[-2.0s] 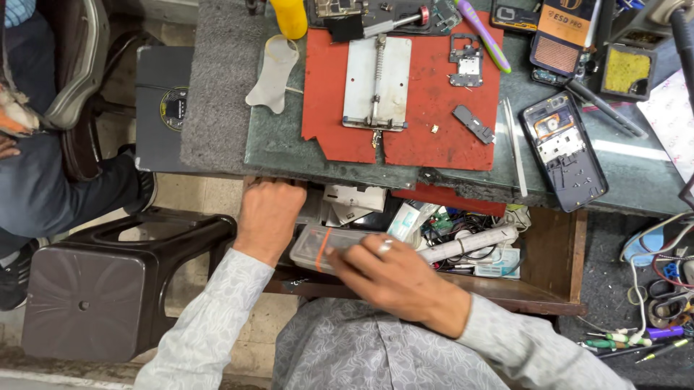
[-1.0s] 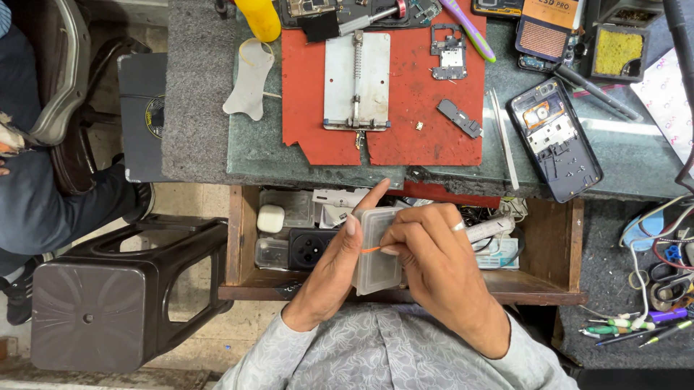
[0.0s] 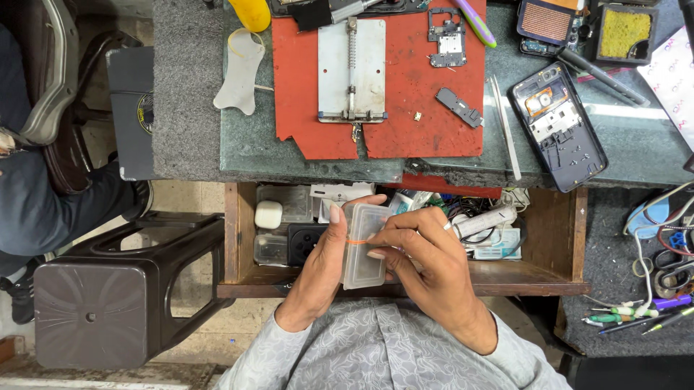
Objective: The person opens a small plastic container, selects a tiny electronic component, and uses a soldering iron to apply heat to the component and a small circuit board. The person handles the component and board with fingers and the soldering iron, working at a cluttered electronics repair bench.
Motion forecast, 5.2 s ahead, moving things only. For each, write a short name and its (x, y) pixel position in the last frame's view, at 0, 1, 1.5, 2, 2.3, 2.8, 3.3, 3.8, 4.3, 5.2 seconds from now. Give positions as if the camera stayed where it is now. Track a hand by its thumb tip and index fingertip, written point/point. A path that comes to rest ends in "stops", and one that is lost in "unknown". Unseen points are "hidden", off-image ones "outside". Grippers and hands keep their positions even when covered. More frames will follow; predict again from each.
small clear plastic container with hinged lid: (364, 246) (366, 247) (384, 231) (365, 245) (364, 246) (371, 216) (377, 212) (402, 208) (397, 216) (383, 162)
left hand: (328, 210)/(382, 202) (338, 217)/(377, 203) (387, 232)/(384, 211) (344, 207)/(385, 201) (329, 206)/(386, 196) (292, 193)/(374, 149) (308, 176)/(390, 152) (348, 179)/(410, 164) (339, 169)/(427, 167) (314, 114)/(412, 112)
right hand: (376, 255)/(376, 238) (374, 253)/(378, 244) (396, 245)/(399, 239) (517, 238)/(519, 231) (539, 228)/(534, 211) (360, 277)/(368, 234) (378, 271)/(388, 220) (498, 186)/(468, 164) (450, 125)/(424, 127) (441, 219)/(422, 195)

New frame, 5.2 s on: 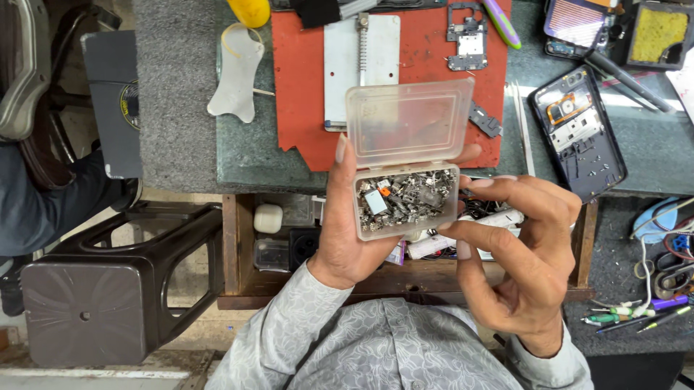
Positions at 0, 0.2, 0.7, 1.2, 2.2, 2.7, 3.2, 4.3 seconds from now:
small clear plastic container with hinged lid: (407, 186) (408, 187) (416, 192) (419, 193) (422, 199) (423, 201) stops
left hand: (333, 135)/(438, 130) (335, 139)/(438, 131) (350, 147)/(419, 138) (353, 148)/(427, 140) (354, 155)/(427, 145) (356, 159)/(425, 149) (360, 161)/(433, 152) (364, 169)/(425, 156)
right hand: (467, 246)/(450, 224) (447, 249)/(427, 225) (420, 246)/(394, 205) (431, 246)/(415, 212) (426, 260)/(406, 235) (414, 263)/(404, 229) (407, 268)/(392, 231) (413, 240)/(412, 224)

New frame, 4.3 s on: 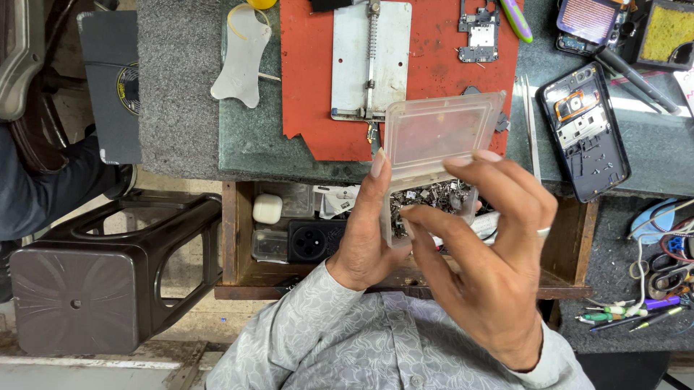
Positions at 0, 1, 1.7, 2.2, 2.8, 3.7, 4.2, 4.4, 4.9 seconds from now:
small clear plastic container with hinged lid: (434, 193) (433, 195) (422, 214) (429, 263) (410, 236) (452, 231) (452, 224) (447, 215) (450, 206)
left hand: (370, 158)/(431, 148) (377, 168)/(434, 159) (329, 152)/(445, 163) (430, 260)/(432, 221) (385, 278)/(398, 202) (423, 282)/(416, 173) (415, 277)/(426, 188) (423, 269)/(422, 169) (418, 272)/(429, 168)
right hand: (418, 232)/(418, 215) (410, 228)/(412, 211) (536, 218)/(571, 215) (490, 218)/(505, 217) (487, 144)/(498, 148) (472, 247)/(476, 194) (532, 162)/(562, 130) (477, 216)/(492, 199) (430, 242)/(423, 217)

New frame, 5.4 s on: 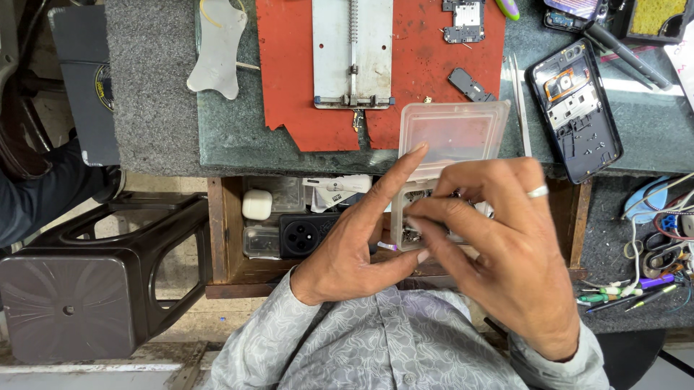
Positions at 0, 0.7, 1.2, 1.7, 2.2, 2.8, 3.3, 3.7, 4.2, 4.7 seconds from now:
small clear plastic container with hinged lid: (442, 190) (441, 191) (438, 192) (438, 194) (438, 192) (434, 191) (430, 189) (424, 187) (404, 199) (388, 203)
left hand: (417, 258)/(418, 148) (424, 255)/(420, 149) (425, 256)/(415, 148) (424, 255)/(417, 149) (423, 257)/(420, 151) (417, 258)/(417, 157) (414, 253)/(417, 156) (409, 254)/(410, 160) (399, 262)/(376, 172) (384, 254)/(332, 167)
right hand: (423, 229)/(416, 205) (447, 220)/(445, 191) (456, 225)/(445, 193) (461, 226)/(448, 192) (436, 233)/(429, 206) (431, 230)/(423, 201) (429, 230)/(419, 202) (420, 229)/(416, 205) (403, 242)/(408, 219) (476, 131)/(485, 119)

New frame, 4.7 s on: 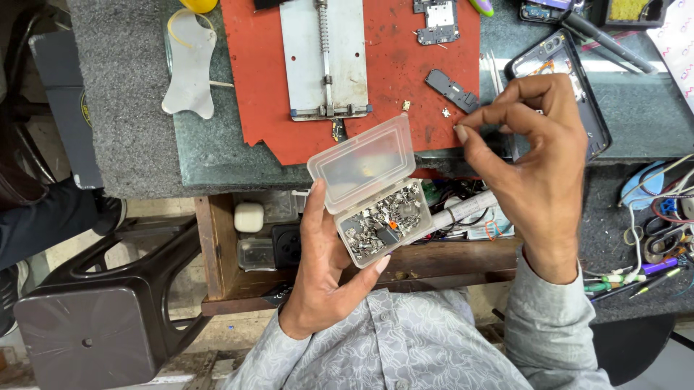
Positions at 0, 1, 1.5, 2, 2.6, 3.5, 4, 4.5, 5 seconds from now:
small clear plastic container with hinged lid: (377, 210) (376, 212) (376, 219) (380, 228) (379, 223) (369, 225) (335, 241) (334, 253) (324, 248)
left hand: (378, 262)/(317, 179) (374, 266)/(298, 181) (373, 272)/(328, 181) (373, 268)/(348, 218) (367, 263)/(345, 217) (352, 253)/(347, 201) (333, 259)/(325, 221) (336, 263)/(323, 220) (330, 260)/(316, 215)
right hand: (461, 131)/(469, 119) (445, 128)/(456, 119) (500, 128)/(505, 120) (446, 185)/(439, 167) (409, 241)/(410, 178) (399, 233)/(401, 185) (369, 251)/(364, 208) (474, 174)/(483, 166) (394, 279)/(389, 265)

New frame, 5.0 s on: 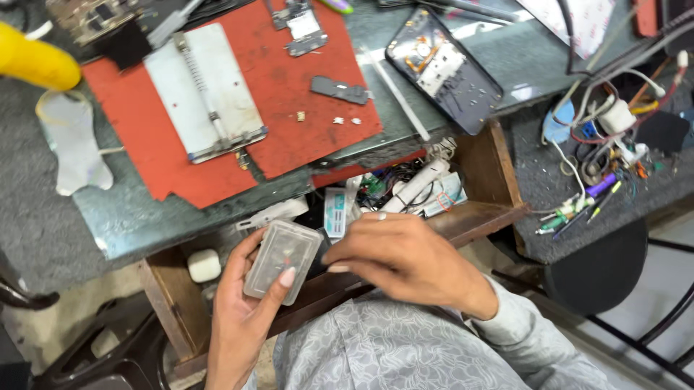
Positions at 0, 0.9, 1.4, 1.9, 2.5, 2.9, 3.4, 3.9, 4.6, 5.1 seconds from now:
small clear plastic container with hinged lid: (283, 262) (285, 251) (325, 258) (367, 266) (348, 282) (311, 235) (318, 261) (287, 253) (231, 245) (282, 252)
tan rubber band: hidden hidden (514, 199) (451, 211) (369, 227) (310, 239) (342, 276) (295, 260) (236, 240) (293, 245)
left hand: (290, 271)/(268, 233) (291, 261)/(269, 232) (327, 273)/(316, 235) (355, 282)/(360, 237) (343, 293)/(346, 256) (309, 242)/(303, 216) (299, 286)/(308, 252) (271, 275)/(279, 242) (220, 252)/(199, 234) (284, 265)/(274, 238)
right hand: (343, 270)/(334, 258) (564, 181)/(575, 178) (528, 194)/(531, 190) (393, 255)/(385, 245) (399, 218)/(389, 230) (389, 295)/(350, 259) (447, 184)/(343, 208) (345, 282)/(322, 220) (394, 121)/(395, 113) (362, 132)/(363, 118)

